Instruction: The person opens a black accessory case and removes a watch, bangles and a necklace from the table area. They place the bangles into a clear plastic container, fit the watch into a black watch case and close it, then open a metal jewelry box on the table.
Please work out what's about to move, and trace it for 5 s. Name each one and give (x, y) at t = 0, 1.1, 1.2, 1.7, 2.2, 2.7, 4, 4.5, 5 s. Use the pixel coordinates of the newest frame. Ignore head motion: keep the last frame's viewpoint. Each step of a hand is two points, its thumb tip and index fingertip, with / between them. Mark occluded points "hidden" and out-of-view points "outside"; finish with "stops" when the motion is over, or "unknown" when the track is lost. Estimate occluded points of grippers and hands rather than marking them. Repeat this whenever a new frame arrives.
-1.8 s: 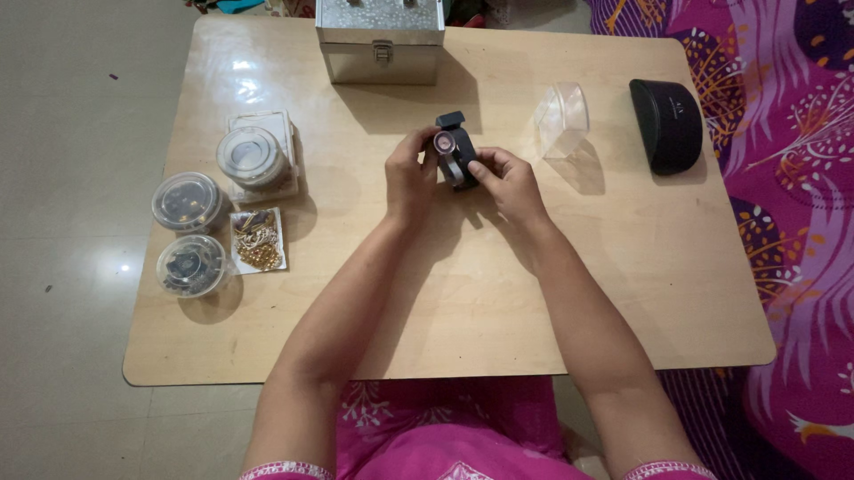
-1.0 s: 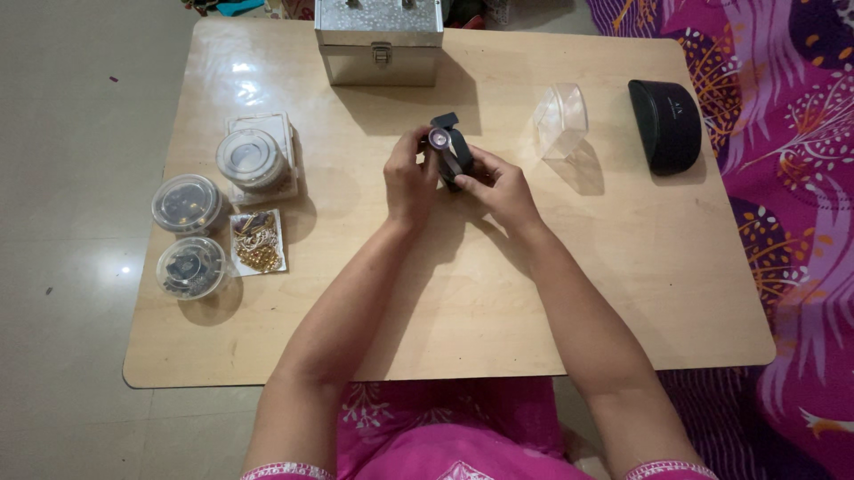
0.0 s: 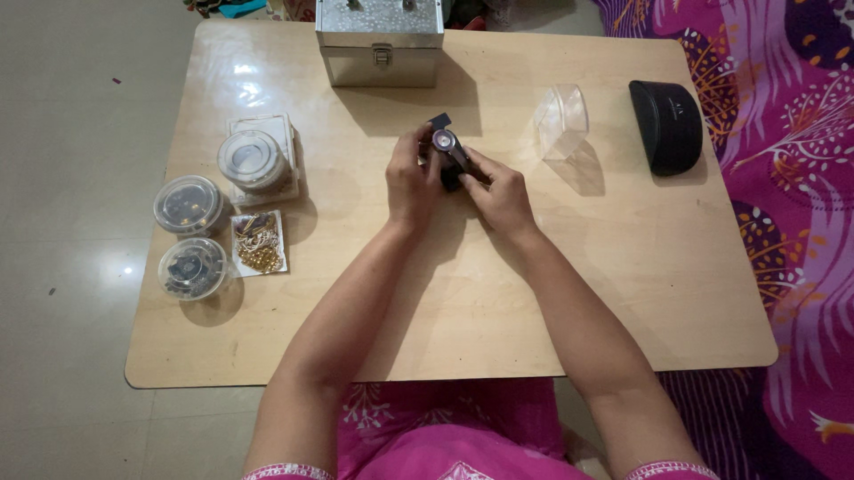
wristwatch with round pink dial: (446, 143) (439, 150) (439, 150) (444, 153) (441, 155) (442, 158) stops
left hand: (434, 148)/(428, 124) (427, 151)/(428, 134) (428, 150)/(427, 132) (433, 151)/(430, 136) (430, 151)/(429, 136) (432, 152)/(430, 139) (434, 151)/(427, 136) (432, 149)/(416, 132) (437, 155)/(431, 146)

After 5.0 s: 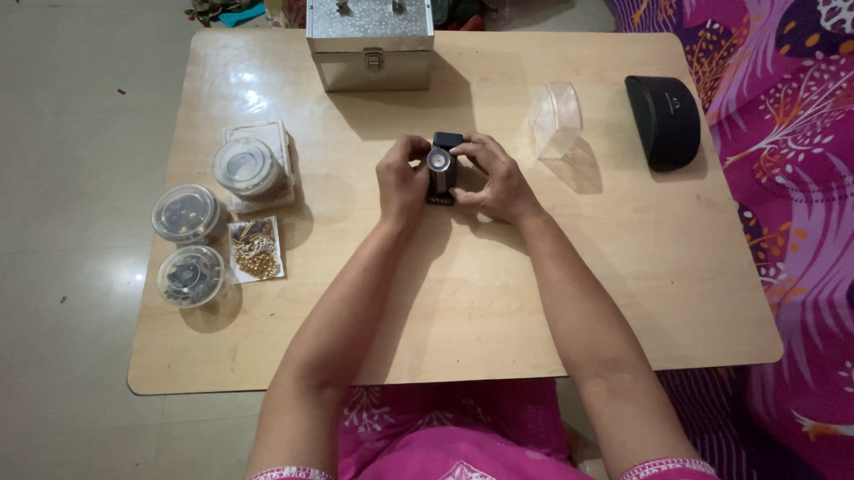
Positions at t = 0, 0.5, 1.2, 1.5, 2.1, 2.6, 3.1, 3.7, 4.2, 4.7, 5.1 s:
wristwatch with round pink dial: (439, 161) (439, 162) (439, 165) (436, 163) (444, 164) (459, 154) (469, 151) (470, 145) (468, 142) (475, 147) (470, 152)
black watch case base with holder: (444, 169) (444, 170) (444, 169) (443, 169) (448, 160) (450, 153) (455, 155) stops
left hand: (432, 154)/(426, 146) (431, 161)/(429, 144) (427, 161)/(417, 145) (423, 161)/(415, 142) (434, 158)/(427, 130) (437, 165)/(429, 137) (434, 167)/(438, 140) (439, 156)/(423, 123) (440, 158)/(428, 131) stops
right hand: (457, 194)/(455, 151) (454, 193)/(455, 149) (457, 191)/(455, 150) (458, 189)/(453, 147) (452, 188)/(461, 136) (473, 165)/(469, 145) (482, 159)/(475, 138) (484, 148)/(485, 134) (484, 147)/(485, 130) (489, 148)/(487, 126) (477, 157)/(477, 140)

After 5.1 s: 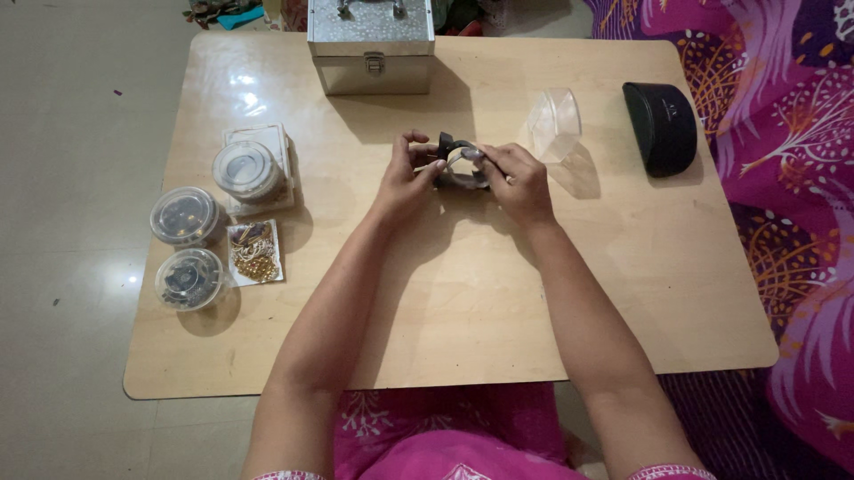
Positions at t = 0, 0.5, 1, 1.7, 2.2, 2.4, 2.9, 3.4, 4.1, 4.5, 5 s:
left hand: (440, 162)/(426, 140) (443, 165)/(427, 139) (446, 164)/(430, 142) (452, 168)/(431, 145) (455, 175)/(443, 140) (454, 175)/(441, 141) (452, 174)/(435, 140) (457, 179)/(442, 133) (461, 182)/(444, 127) (462, 191)/(441, 123) (458, 192)/(428, 127)

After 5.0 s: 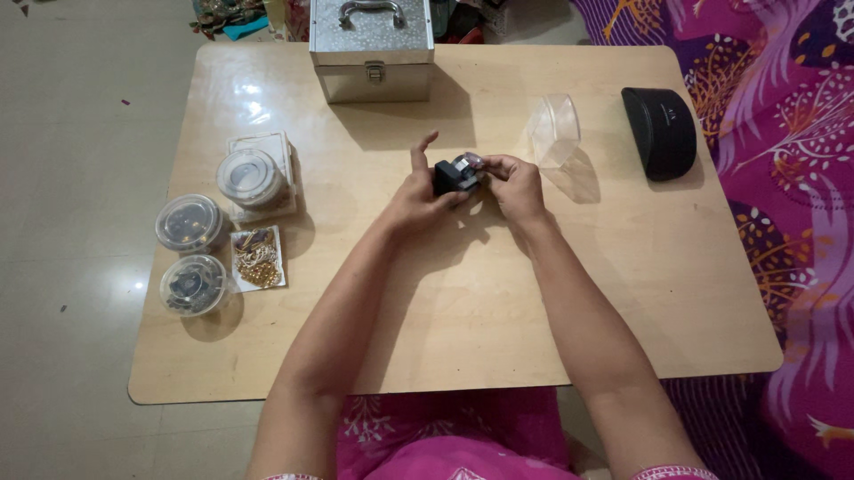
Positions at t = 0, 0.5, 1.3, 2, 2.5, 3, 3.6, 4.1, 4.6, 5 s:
wristwatch with round pink dial: (471, 163) (467, 159) (470, 162) (468, 162) (466, 160) (467, 160) (464, 158) (460, 149) (456, 152) (450, 152)
black watch case base with holder: (452, 179) (449, 178) (452, 180) (449, 179) (451, 178) (452, 180) (449, 173) (447, 160) (447, 158) (448, 168)
left hand: (458, 197)/(427, 134) (456, 189)/(432, 145) (456, 193)/(433, 146) (456, 190)/(432, 150) (459, 190)/(434, 148) (463, 189)/(435, 150) (453, 181)/(429, 145) (434, 160)/(429, 131) (454, 180)/(424, 126) (441, 175)/(422, 128)
right hand: (481, 175)/(474, 160) (481, 171)/(473, 159) (479, 175)/(475, 160) (475, 177)/(473, 153) (483, 173)/(468, 155) (491, 172)/(475, 154) (475, 173)/(465, 155) (470, 175)/(475, 148) (459, 180)/(467, 157) (462, 186)/(469, 150)

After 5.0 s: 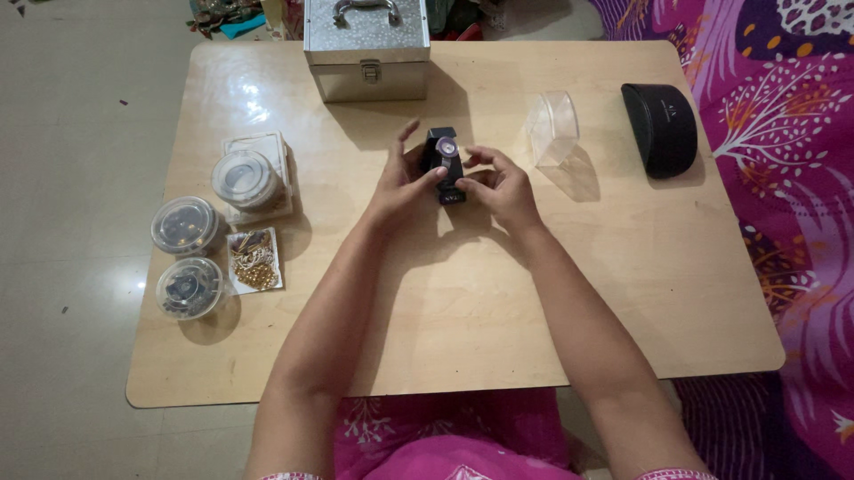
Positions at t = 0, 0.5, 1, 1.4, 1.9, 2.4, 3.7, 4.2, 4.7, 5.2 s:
wristwatch with round pink dial: (447, 149) (454, 165) (459, 156) (466, 145) (465, 144) (463, 143) (460, 151) (454, 143) (461, 143) (451, 149)
black watch case base with holder: (446, 165) (453, 181) (455, 173) (462, 161) (463, 163) (463, 165) (464, 159) stops
left hand: (438, 173)/(418, 126) (447, 183)/(445, 164) (448, 180)/(446, 169) (446, 174)/(447, 170) (446, 172)/(448, 169) (447, 173)/(446, 169) (460, 171)/(455, 154) (447, 169)/(444, 139) (451, 175)/(446, 144) (450, 168)/(431, 144)
right hand: (460, 184)/(467, 148) (460, 209)/(472, 134) (463, 199)/(475, 135) (465, 185)/(487, 127) (467, 181)/(488, 130) (465, 181)/(487, 129) (457, 180)/(484, 128) (474, 170)/(483, 123) (482, 162)/(488, 129) (479, 156)/(485, 143)

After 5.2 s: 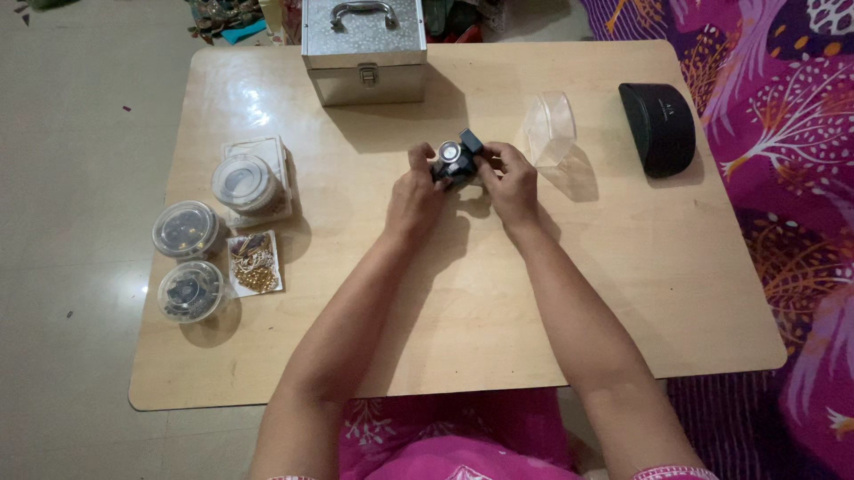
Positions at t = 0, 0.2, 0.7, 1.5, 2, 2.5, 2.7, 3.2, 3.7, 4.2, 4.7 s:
wristwatch with round pink dial: (450, 153) (447, 152) (448, 151) (458, 151) (487, 150) (469, 160) (459, 152) (471, 158) (473, 159) (458, 151) (454, 145)
black watch case base with holder: (458, 160) (456, 161) (455, 161) (462, 160) (476, 164) (464, 173) (453, 164) (457, 164) (459, 165) (449, 160) (448, 155)
left hand: (449, 172)/(430, 148) (415, 153)/(441, 163) (438, 176)/(411, 149) (449, 179)/(424, 146) (431, 155)/(433, 139) (454, 182)/(457, 149) (447, 176)/(440, 143) (447, 176)/(435, 137) (449, 178)/(437, 137) (443, 171)/(428, 136) (437, 169)/(430, 134)
right hand: (478, 160)/(484, 147) (476, 162)/(481, 150) (477, 162)/(482, 151) (484, 157)/(490, 148) (495, 151)/(500, 142) (486, 155)/(486, 141) (485, 153)/(486, 138) (467, 163)/(475, 142) (468, 161)/(473, 144) (542, 139)/(563, 125) (536, 150)/(585, 112)

